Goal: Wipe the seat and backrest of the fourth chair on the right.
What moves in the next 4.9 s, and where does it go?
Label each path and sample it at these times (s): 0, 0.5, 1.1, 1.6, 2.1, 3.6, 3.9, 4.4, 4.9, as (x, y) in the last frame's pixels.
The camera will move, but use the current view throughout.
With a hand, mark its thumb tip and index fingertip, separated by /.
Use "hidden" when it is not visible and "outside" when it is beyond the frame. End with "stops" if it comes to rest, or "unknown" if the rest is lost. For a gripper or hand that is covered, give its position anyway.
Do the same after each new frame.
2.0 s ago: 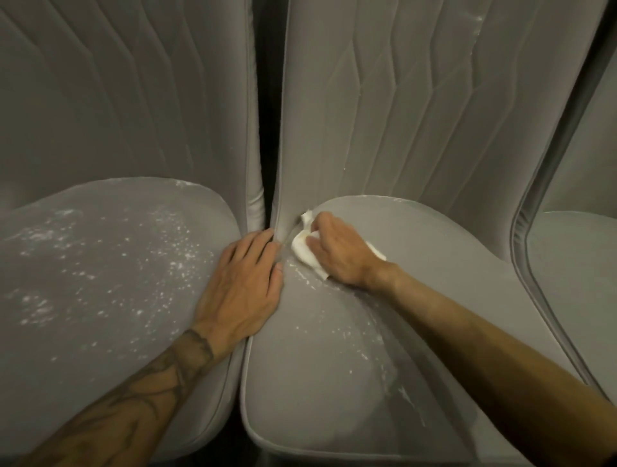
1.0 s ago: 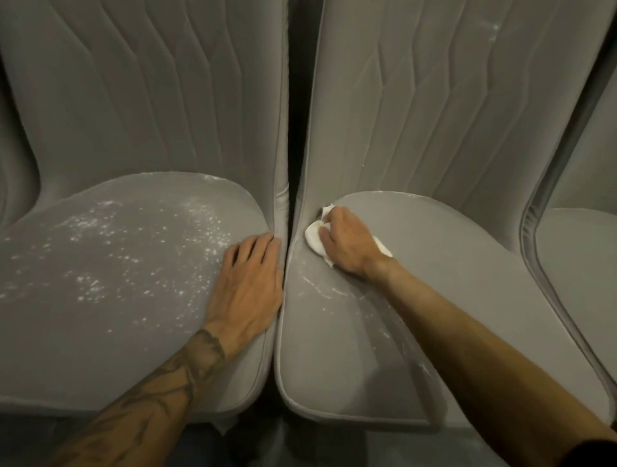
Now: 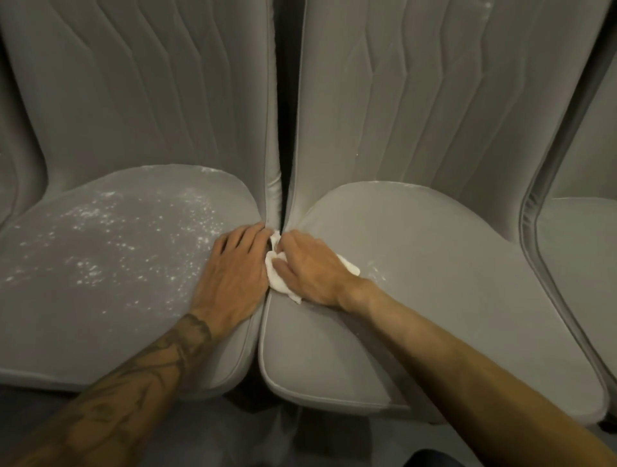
white cleaning cloth: (297, 269) (336, 264) (385, 263) (406, 294) (386, 332) (294, 272) (283, 314) (287, 375) (370, 383)
left hand: (270, 261)/(266, 239) (260, 254)/(263, 234) (265, 251)/(264, 234) (264, 252)/(265, 233) (263, 253)/(265, 233) (238, 275)/(242, 254) stops
right hand: (277, 260)/(285, 254) (319, 254)/(326, 251) (376, 245)/(383, 243) (397, 272)/(404, 271) (373, 305)/(378, 307) (278, 257)/(286, 252) (263, 303)/(271, 298) (261, 363)/(270, 357) (348, 356)/(359, 356)

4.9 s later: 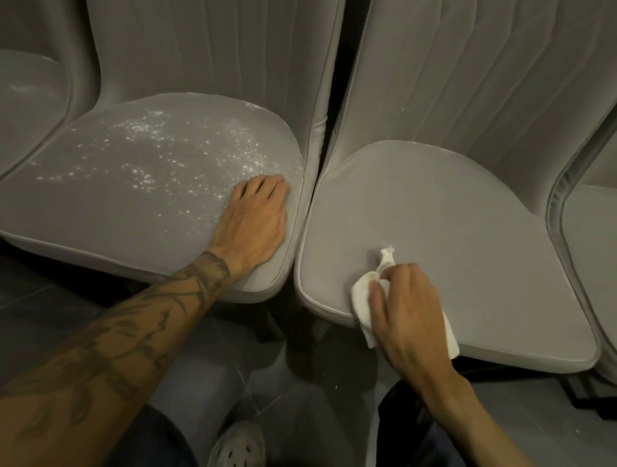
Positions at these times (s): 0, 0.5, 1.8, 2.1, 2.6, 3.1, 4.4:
white cleaning cloth: (393, 308) (358, 304) (477, 203) (446, 173) (460, 168) (460, 161) (439, 154)
left hand: (278, 206)/(283, 186) (276, 208)/(283, 189) (335, 188)/(328, 177) (338, 179)/(334, 165) stops
right hand: (377, 284)/(385, 287) (345, 279)/(351, 285) (477, 191)/(490, 189) (444, 161)/(457, 159) (458, 150)/(459, 148) (449, 146)/(457, 146) (428, 137)/(427, 149)

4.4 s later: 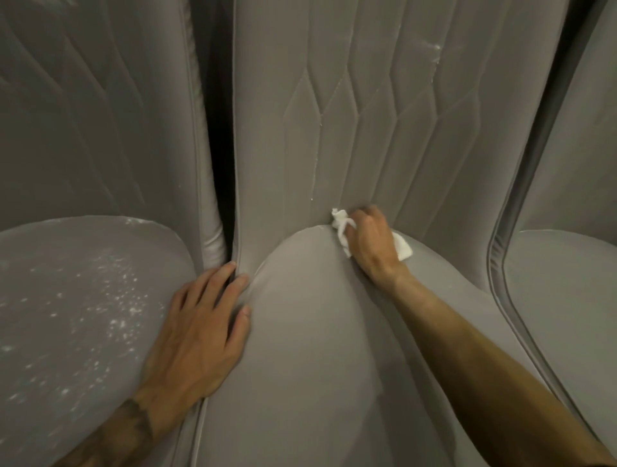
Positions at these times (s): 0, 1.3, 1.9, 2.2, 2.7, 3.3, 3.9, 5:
white cleaning cloth: (364, 237) (290, 271) (288, 275) (285, 290) (350, 283) (263, 323) (247, 333) (171, 428)
left hand: (243, 308)/(241, 281) (236, 310)/(241, 280) (222, 311)/(232, 288) (211, 315)/(224, 289) (217, 310)/(220, 287) (224, 311)/(222, 285) (213, 308)/(210, 285) (167, 332)/(171, 306)
right hand: (347, 221)/(350, 232) (268, 257)/(268, 256) (272, 261)/(273, 258) (266, 278)/(272, 273) (327, 266)/(332, 264) (237, 304)/(245, 296) (217, 326)/(225, 320) (122, 429)/(129, 407)

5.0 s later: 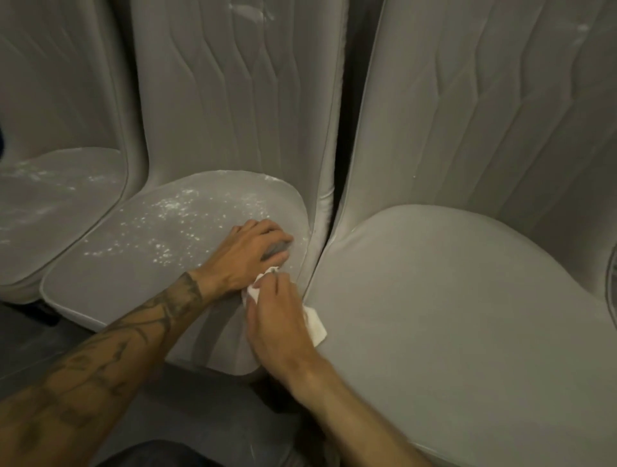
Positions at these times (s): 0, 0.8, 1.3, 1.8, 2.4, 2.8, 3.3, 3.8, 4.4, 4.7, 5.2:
white cleaning cloth: (281, 308) (502, 118) (561, 60) outside outside outside outside (569, 73) (482, 188) (481, 181) (516, 78)
left hand: (286, 251)/(289, 237) (394, 89)/(397, 40) (407, 45)/outside (406, 47)/outside (407, 48)/outside stops
right hand: (256, 294)/(259, 287) (479, 111)/(493, 102) (529, 59)/(545, 47) outside outside outside outside (550, 62)/(568, 52) (460, 186)/(465, 180) (459, 180)/(463, 174) (489, 75)/(503, 67)

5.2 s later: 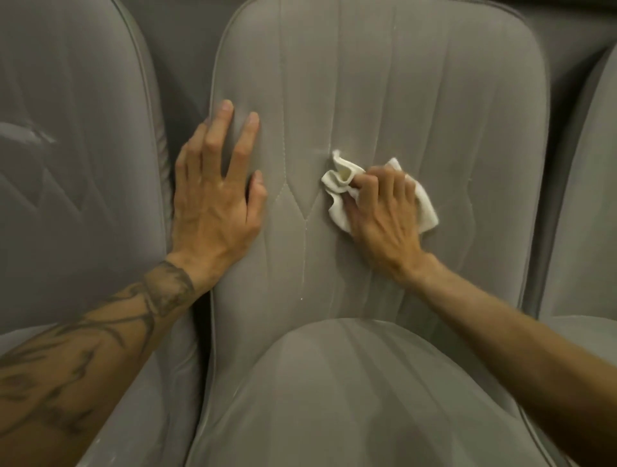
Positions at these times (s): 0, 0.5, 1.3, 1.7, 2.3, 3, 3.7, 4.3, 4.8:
white cleaning cloth: (374, 197) (365, 107) (356, 72) (317, 74) (260, 139) (258, 130) (229, 205) (238, 311) (235, 385)
left hand: (252, 172)/(244, 115) (252, 174)/(244, 116) (249, 175)/(242, 118) (237, 175)/(234, 113) (201, 157)/(189, 107) (170, 153)/(179, 121) (162, 206)/(138, 150) (166, 210)/(141, 154) (168, 213)/(144, 156)
right hand: (348, 194)/(359, 187) (335, 92)/(350, 87) (332, 56)/(345, 54) (286, 55)/(301, 53) (233, 132)/(246, 127) (221, 121)/(239, 114) (195, 203)/(213, 196) (214, 317)/(224, 308) (211, 383)/(220, 377)

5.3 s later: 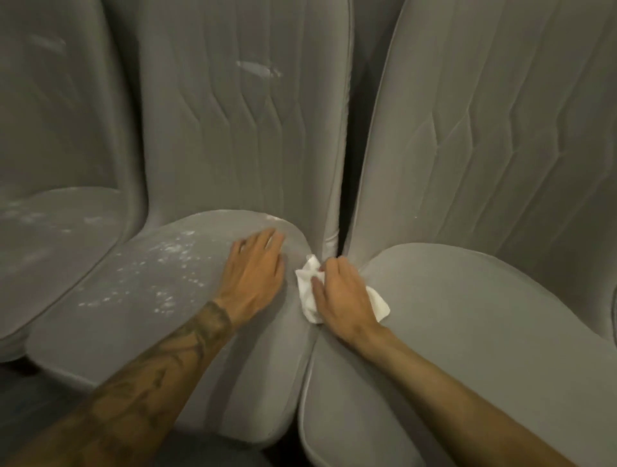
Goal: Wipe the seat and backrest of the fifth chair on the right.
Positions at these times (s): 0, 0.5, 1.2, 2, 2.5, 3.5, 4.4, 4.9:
white cleaning cloth: (333, 294) (299, 267) (253, 270) (260, 254) (245, 255) (256, 242) (216, 245) (224, 274)
left hand: (277, 256)/(277, 236) (185, 259)/(188, 254) (137, 244)/(149, 245) (139, 245)/(153, 245) (122, 250)/(137, 242) stops
right hand: (317, 277)/(324, 275) (287, 254)/(291, 254) (239, 251)/(259, 260) (246, 236)/(264, 239) (232, 240)/(245, 244) (244, 227)/(260, 229) (201, 233)/(215, 235) (211, 260)/(226, 265)

